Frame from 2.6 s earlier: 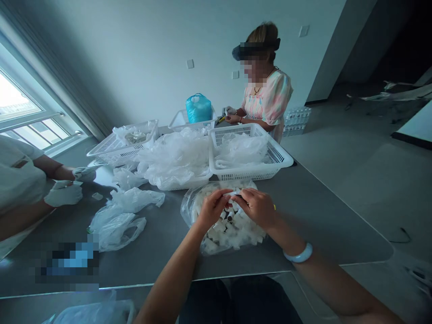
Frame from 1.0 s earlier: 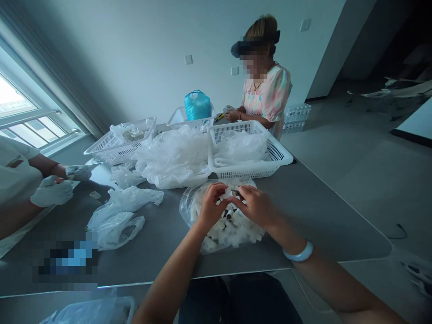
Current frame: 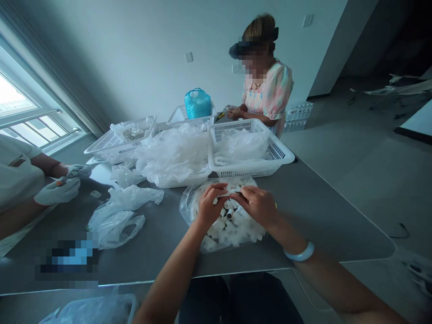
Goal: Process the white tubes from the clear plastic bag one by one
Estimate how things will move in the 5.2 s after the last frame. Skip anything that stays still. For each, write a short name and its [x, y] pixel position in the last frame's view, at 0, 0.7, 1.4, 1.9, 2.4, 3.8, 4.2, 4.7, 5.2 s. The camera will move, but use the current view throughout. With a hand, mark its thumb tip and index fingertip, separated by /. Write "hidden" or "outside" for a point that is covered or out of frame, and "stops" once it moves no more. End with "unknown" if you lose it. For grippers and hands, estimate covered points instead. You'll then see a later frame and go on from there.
left hand: [230, 196]/[227, 195] [231, 197]/[228, 194] [225, 189]/[224, 184] [229, 192]/[226, 182] [229, 193]/[227, 187] [231, 196]/[230, 190] [233, 196]/[229, 194] [226, 189]/[231, 190] [229, 189]/[233, 194]

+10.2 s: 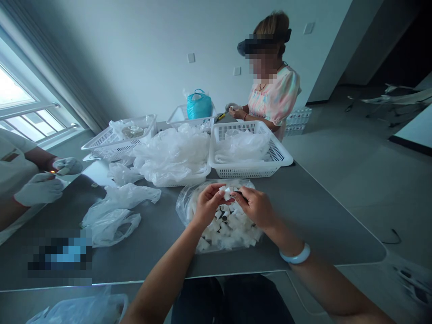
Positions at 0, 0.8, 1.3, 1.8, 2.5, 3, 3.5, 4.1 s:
left hand: [224, 191]/[224, 186] [224, 191]/[227, 193] [224, 191]/[226, 192] [226, 192]/[231, 188] [226, 192]/[233, 193] [226, 191]/[231, 194] [226, 190]/[228, 197] [225, 189]/[227, 198]

